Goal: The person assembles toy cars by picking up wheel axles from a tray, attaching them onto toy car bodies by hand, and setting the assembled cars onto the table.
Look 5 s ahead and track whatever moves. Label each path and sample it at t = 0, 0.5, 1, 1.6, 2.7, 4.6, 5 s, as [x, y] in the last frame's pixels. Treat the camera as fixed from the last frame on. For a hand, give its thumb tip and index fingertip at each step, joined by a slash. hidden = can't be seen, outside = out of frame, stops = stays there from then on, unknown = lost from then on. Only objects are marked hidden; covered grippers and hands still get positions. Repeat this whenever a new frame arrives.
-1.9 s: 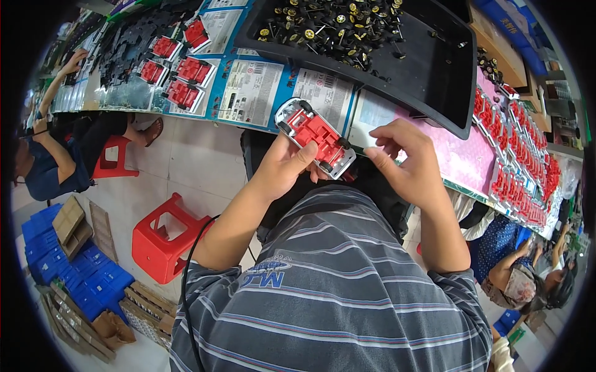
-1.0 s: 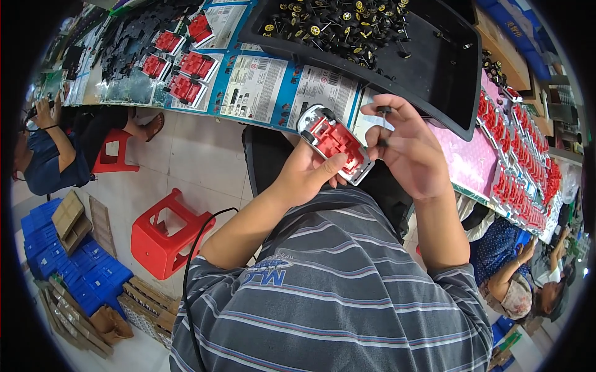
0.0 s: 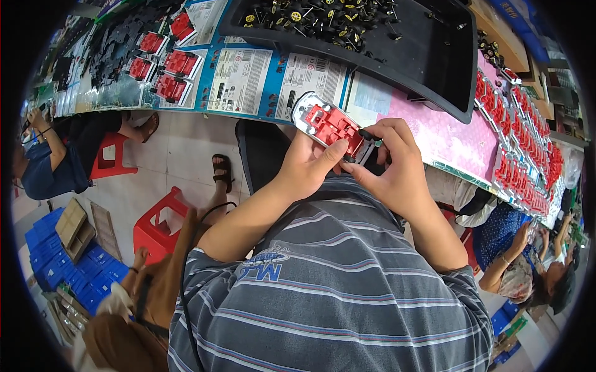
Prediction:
axle with black and yellow wheels: [358, 147] [355, 146] [352, 148] [353, 147] [355, 153] [314, 119] [315, 121]
axle with black and yellow wheels: hidden hidden hidden hidden [377, 152] [360, 157] [360, 154]
right hand: [351, 168]/[370, 135] [350, 169]/[367, 132] [347, 174]/[366, 133] [352, 170]/[367, 135] [361, 179]/[375, 137] [372, 179]/[363, 148] [354, 180]/[368, 132]

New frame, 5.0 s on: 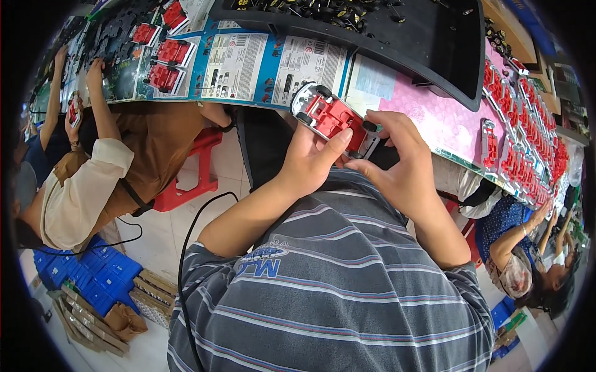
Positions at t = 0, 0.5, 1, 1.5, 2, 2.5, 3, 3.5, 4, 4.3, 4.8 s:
red and white toy car body: [333, 120] [330, 119] [331, 120] [328, 120] [329, 113] [194, 24] [212, 0] outside stops
red and white toy car body: [489, 144] [489, 144] [489, 144] [489, 144] [489, 144] [489, 144] [489, 144] [489, 144] [455, 140] [389, 142] [359, 153]
axle with black and yellow wheels: [314, 105] [309, 104] [311, 107] [307, 103] [306, 96] [178, 14] hidden hidden hidden hidden hidden
axle with black and yellow wheels: [362, 140] [356, 137] [357, 138] [354, 137] [352, 132] hidden hidden hidden hidden hidden hidden
left hand: [345, 135]/[340, 111] [341, 133]/[336, 107] [343, 136]/[337, 110] [338, 129]/[333, 105] [333, 121]/[329, 98] [194, 16]/[195, 18] outside/[204, 7] [173, 20]/[165, 24] [372, 144]/[376, 143] [361, 146]/[363, 121] [351, 161]/[350, 129]
right hand: [356, 168]/[371, 117] [348, 164]/[367, 121] [348, 163]/[369, 121] [352, 166]/[368, 119] [356, 159]/[376, 109] [367, 119]/[376, 103] [367, 123]/[376, 108] [412, 144]/[423, 131] [433, 170]/[434, 164] [411, 182]/[424, 163] [430, 3]/[438, 3]

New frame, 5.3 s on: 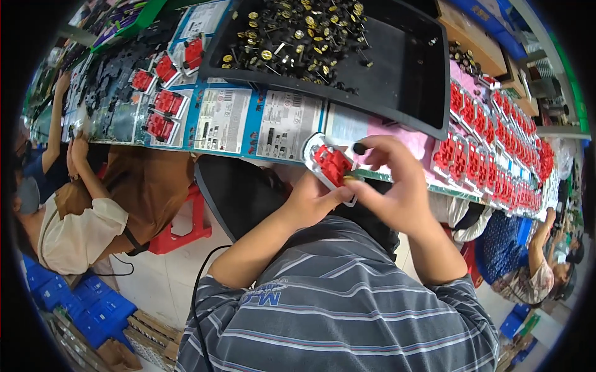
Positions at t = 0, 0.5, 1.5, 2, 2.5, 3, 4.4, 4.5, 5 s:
red and white toy car body: [332, 165] [339, 178] [343, 176] [345, 168] [327, 175] [242, 136] [193, 115] [193, 115] [198, 117]
red and white toy car body: [444, 154] [444, 154] [444, 154] [444, 154] [444, 154] [442, 154] [375, 154] [378, 157] [379, 158]
axle with black and yellow wheels: [355, 163] [331, 168] [323, 159] [322, 155] [309, 165] [224, 119] [195, 98] stops
axle with black and yellow wheels: hidden hidden [445, 59] [396, 179] [352, 186] [260, 147] [265, 130] [223, 127] [203, 130]
left hand: [347, 191]/[346, 159] [357, 207]/[358, 188] [345, 190]/[342, 161] [351, 186]/[350, 153] [343, 191]/[336, 156] [238, 137]/[242, 124] [273, 125]/[253, 113] [241, 131]/[216, 122] [218, 127]/[192, 125]
right hand: [356, 179]/[367, 142] [342, 193]/[349, 155] [446, 57]/[451, 58] [387, 197]/[409, 180] [347, 208]/[362, 180] [424, 171]/[432, 158] [384, 192]/[387, 190] [389, 195]/[392, 193] [389, 196]/[392, 192]

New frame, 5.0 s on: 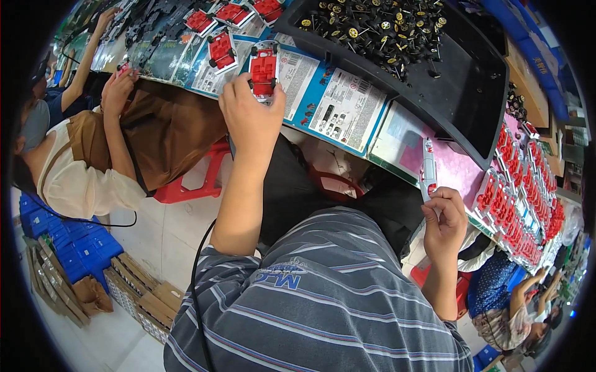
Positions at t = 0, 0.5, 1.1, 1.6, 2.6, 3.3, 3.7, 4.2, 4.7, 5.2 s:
red and white toy car body: [264, 71] [247, 67] [232, 60] stops
red and white toy car body: [428, 169] [427, 168] [426, 178] [343, 149] [364, 154] [365, 159] [377, 165] [377, 167] [378, 168] [389, 162]
axle with black and yellow wheels: [264, 50] [256, 47] [243, 43] stops
axle with black and yellow wheels: [263, 86] [244, 80] [228, 73] stops
axle with black and yellow wheels: hidden hidden hidden hidden [385, 175] [387, 167] [373, 160] [363, 145] [362, 147] [377, 144]
axle with black and yellow wheels: hidden hidden hidden hidden hidden hidden hidden hidden [529, 120] [404, 184]
left hand: [277, 88]/[251, 77] [258, 80]/[229, 70] [252, 96]/[228, 90] [337, 136]/[360, 134] [371, 167]/[374, 134] [376, 181]/[380, 158] [385, 194]/[391, 181] [380, 173]/[383, 148] [381, 173]/[383, 150] [394, 174]/[394, 148]
right hand: [425, 208]/[430, 205] [424, 207]/[429, 204] [426, 216]/[432, 215] [444, 92]/[443, 77] [373, 196]/[400, 166] [378, 188]/[401, 152] [370, 182]/[389, 148] [507, 118]/[510, 117] [528, 125]/[531, 120] [395, 199]/[420, 171]

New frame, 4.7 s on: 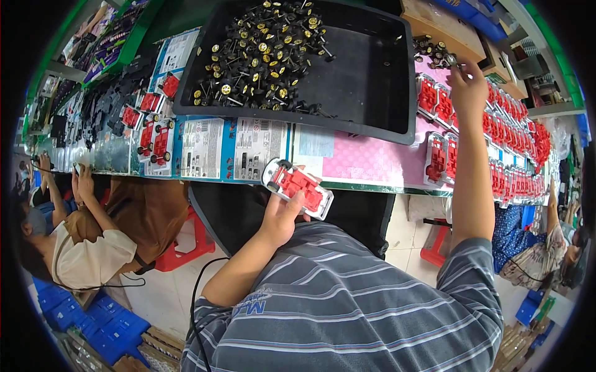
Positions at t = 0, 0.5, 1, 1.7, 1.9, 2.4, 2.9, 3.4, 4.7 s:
red and white toy car body: [298, 189] [301, 182] [243, 178] [252, 194] [254, 198] [256, 200] [261, 204] [271, 211] [229, 176]
axle with black and yellow wheels: [278, 176] [287, 170] [223, 169] [240, 180] [242, 185] [243, 186] [245, 184] [260, 186] [209, 161]
axle with black and yellow wheels: [453, 62] [319, 196] [261, 185] [280, 209] [284, 211] [282, 213] [283, 222] [288, 235] [243, 187]
left hand: [300, 192]/[303, 169] [308, 190]/[312, 163] [243, 177]/[252, 162] [295, 229]/[265, 170] [299, 228]/[268, 177] [298, 232]/[270, 177] [288, 236]/[274, 178] [287, 249]/[287, 182] [234, 180]/[233, 155]
right hand: [454, 68]/[456, 62] [321, 210]/[335, 176] [348, 193]/[357, 164] [300, 203]/[302, 190] [305, 200]/[305, 195] [306, 207]/[305, 191] [311, 222]/[299, 201] [316, 241]/[310, 227] [314, 200]/[315, 186]

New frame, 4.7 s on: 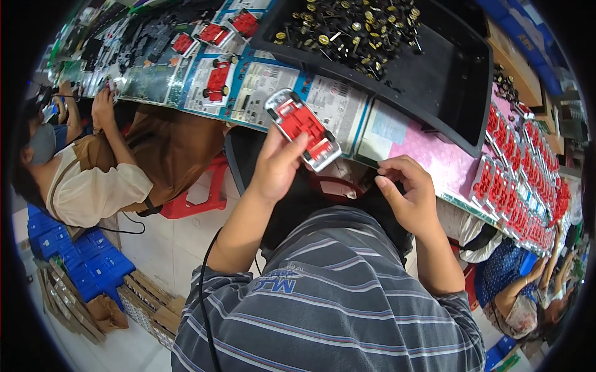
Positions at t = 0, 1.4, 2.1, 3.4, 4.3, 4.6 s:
red and white toy car body: [303, 129] [242, 76] stops
red and white toy car body: [483, 181] [483, 181] [384, 183] [372, 158] [361, 166] [355, 174]
axle with black and yellow wheels: [285, 106] hidden [250, 57] stops
axle with black and yellow wheels: [319, 146] hidden [237, 88] stops
axle with black and yellow wheels: hidden hidden hidden [400, 179] [385, 182] [378, 188]
left hand: [302, 136]/[303, 110] [248, 104]/[214, 89] [399, 192]/[406, 176] [387, 173]/[391, 160] [372, 179]/[379, 158] [365, 188]/[373, 167]
right hand: [379, 182]/[383, 167] [447, 189]/[454, 182] [426, 229]/[438, 223] [397, 202]/[411, 186] [422, 84]/[424, 69] [395, 61]/[400, 51]

